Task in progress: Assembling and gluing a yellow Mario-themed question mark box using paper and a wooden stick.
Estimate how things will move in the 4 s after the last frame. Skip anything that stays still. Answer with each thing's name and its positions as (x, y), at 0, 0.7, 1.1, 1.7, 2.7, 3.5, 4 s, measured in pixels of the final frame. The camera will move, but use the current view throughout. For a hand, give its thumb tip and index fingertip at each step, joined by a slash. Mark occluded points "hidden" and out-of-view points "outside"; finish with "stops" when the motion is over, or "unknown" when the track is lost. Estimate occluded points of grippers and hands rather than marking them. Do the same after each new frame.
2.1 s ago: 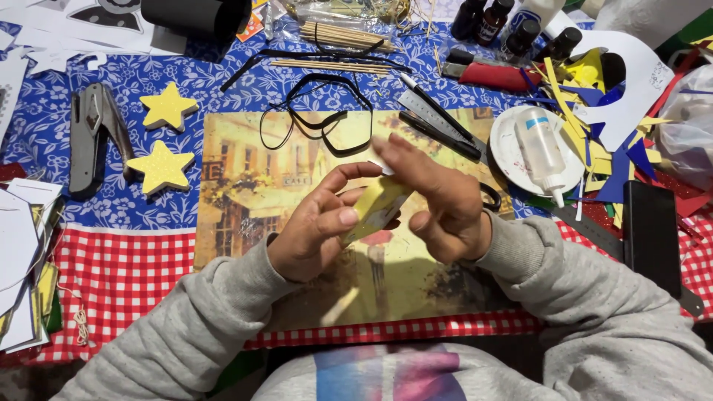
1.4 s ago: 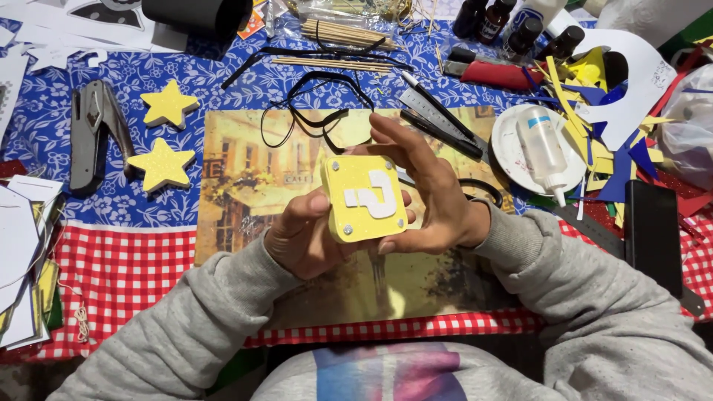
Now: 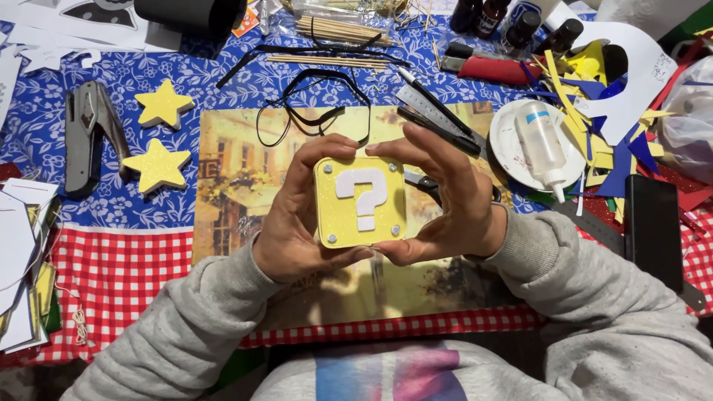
yellow question mark box: (360, 200) (344, 197) (345, 197) (337, 185) (341, 175) (347, 211) (348, 219)
left hand: (367, 258)/(346, 159) (362, 241)/(346, 154) (370, 233)/(335, 155) (366, 220)/(325, 139) (361, 209)/(333, 138) (363, 237)/(356, 197) (373, 248)/(364, 209)
right hand: (380, 255)/(420, 129) (390, 269)/(408, 125) (418, 283)/(377, 138) (401, 231)/(378, 134) (412, 159)/(380, 145) (383, 223)/(382, 196) (382, 234)/(383, 215)

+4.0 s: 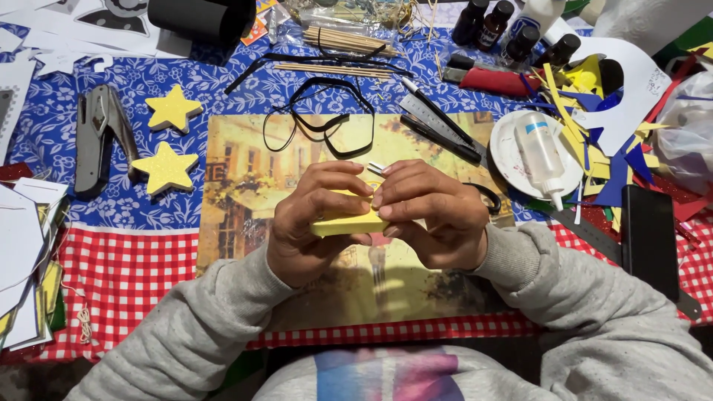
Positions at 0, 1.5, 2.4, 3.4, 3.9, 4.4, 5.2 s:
yellow question mark box: (350, 218) (370, 233) (354, 195) (349, 195) (359, 177) (360, 179) (357, 167)
left hand: (374, 247)/(365, 208) (370, 275)/(361, 235) (363, 254)/(315, 157) (356, 256)/(320, 147) (295, 170)/(374, 157) (298, 170)/(379, 162) (301, 155)/(381, 159)
right hand: (383, 233)/(385, 213) (388, 265)/(362, 146) (453, 271)/(412, 115) (451, 232)/(394, 118) (392, 181)/(409, 135) (400, 178)/(407, 143) (424, 175)/(384, 110)

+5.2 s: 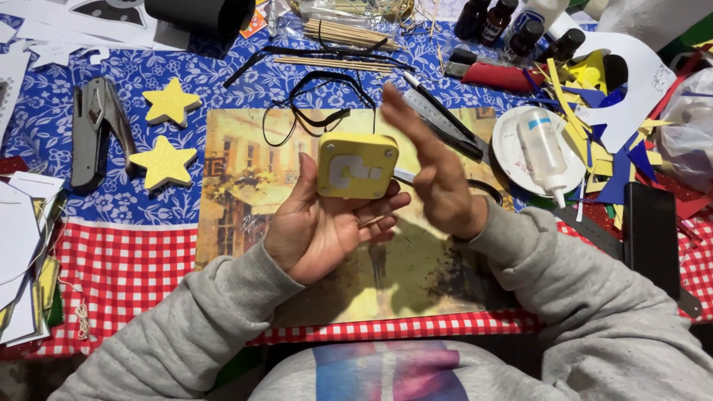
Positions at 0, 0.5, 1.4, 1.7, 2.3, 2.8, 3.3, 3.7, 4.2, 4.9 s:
yellow question mark box: (356, 166) (359, 176) (316, 201) stops
translucent glue bottle: (543, 149) (543, 149) (543, 148) (546, 147) (559, 112) (565, 104) outside (653, 180) (611, 176) (564, 132)
left hand: (300, 153)/(380, 158) (313, 153)/(402, 178) (319, 170)/(291, 177) (330, 77)/(330, 76) (319, 62)/(326, 59) (309, 42)/(313, 44) (343, 166)/(347, 171) (345, 294)/(349, 301) (346, 300)/(347, 313) (349, 291)/(354, 305)
right hand: (424, 174)/(384, 109) (387, 185)/(377, 147) (533, 134)/(555, 124) (536, 137)/(564, 138) (554, 113)/(558, 110) (565, 103)/(565, 99) (698, 112)/(685, 64) outside/(619, 183) outside/(564, 177) (694, 151)/(523, 126)

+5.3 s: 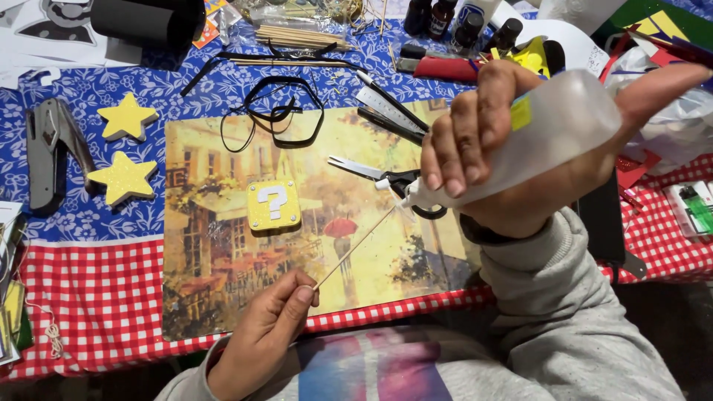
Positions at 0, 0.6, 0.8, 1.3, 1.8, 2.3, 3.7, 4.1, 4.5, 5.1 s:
translucent glue bottle: (524, 139) (525, 132) (522, 118) (495, 132) (512, 125) (508, 127) (522, 137) (520, 130) (501, 104) (471, 108)
thin wooden stick: (351, 251) (353, 258) (353, 261) (352, 270) (353, 264) (354, 266) (357, 264) (357, 262) (356, 258) (318, 241)
left hand: (307, 292)/(313, 307) (308, 296)/(313, 312) (308, 297)/(314, 313) (315, 297)/(320, 312) (316, 297)/(318, 303) (315, 296)/(320, 303) (324, 299)/(320, 301) (326, 300)/(318, 300) (320, 299)/(318, 301) (295, 288)/(307, 295)
right hand: (693, 78)/(495, 146) (670, 61)/(507, 139) (626, 49)/(505, 115) (607, 60)/(483, 125) (598, 60)/(496, 116) (628, 55)/(493, 122) (664, 59)/(507, 141) (668, 54)/(504, 141) (622, 31)/(483, 94) (456, 124)/(466, 103)

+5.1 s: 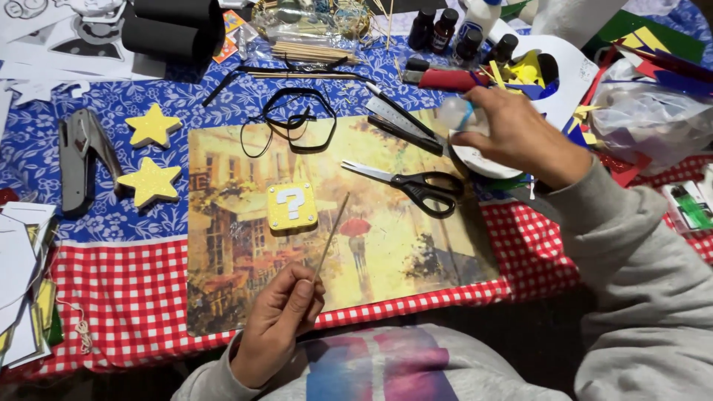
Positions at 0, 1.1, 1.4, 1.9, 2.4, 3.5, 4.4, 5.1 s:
yellow question mark box: (292, 206) (292, 206) (292, 206) (291, 207) (323, 212) (314, 216) stops
translucent glue bottle: (468, 117) (487, 148) stops
thin wooden stick: (329, 243) (376, 231) (408, 215) (407, 220) (404, 228) (385, 278) stops
left hand: (308, 287)/(319, 294) (346, 272)/(353, 262) (246, 212)/(277, 181) (282, 244)/(304, 176) (320, 249)/(341, 184) (324, 250)/(332, 186) (318, 259)/(338, 191) (317, 257)/(337, 194)
right hand: (455, 133)/(462, 114) (364, 253)/(353, 254) (408, 226)/(393, 229) (409, 234)/(394, 230) (413, 240)/(402, 250) (400, 294)/(393, 292) (393, 288)/(384, 291) (387, 283)/(381, 294)

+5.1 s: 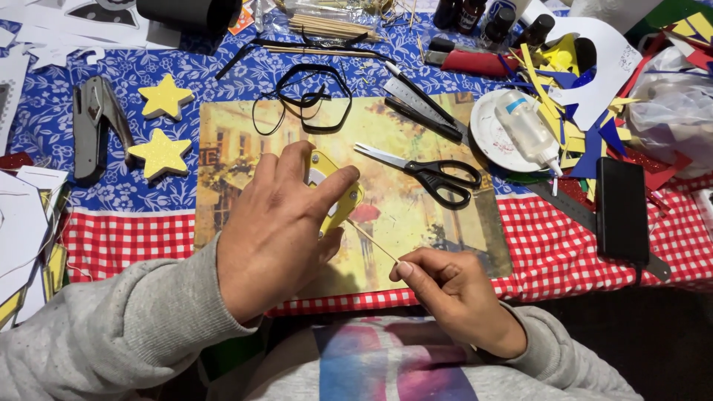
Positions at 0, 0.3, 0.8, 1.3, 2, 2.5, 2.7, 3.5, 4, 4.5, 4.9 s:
yellow question mark box: (331, 194) (333, 196) (330, 193) (329, 195) (328, 193) (342, 181) (343, 177) (349, 198) (351, 197) (336, 137) (342, 64)
thin wooden stick: (400, 265) (400, 266) (389, 256) (387, 253) (380, 251) (392, 244) (394, 244) (384, 253) (385, 251) (375, 223) (359, 165)
left hand: (332, 237)/(356, 174) (334, 241)/(360, 177) (331, 236)/(355, 174) (331, 237)/(355, 178) (325, 235)/(355, 181) (352, 242)/(364, 137) (362, 250)/(327, 128) (355, 247)/(337, 162) (359, 243)/(337, 161) (342, 178)/(323, 89) (339, 117)/(334, 16)
right hand: (402, 270)/(395, 280) (401, 268)/(394, 282) (394, 264)/(388, 274) (390, 260)/(384, 271) (384, 259)/(379, 271) (397, 252)/(390, 267) (401, 251)/(391, 266) (392, 263)/(381, 273) (392, 260)/(379, 271) (401, 211)/(378, 195) (423, 172)/(411, 160)

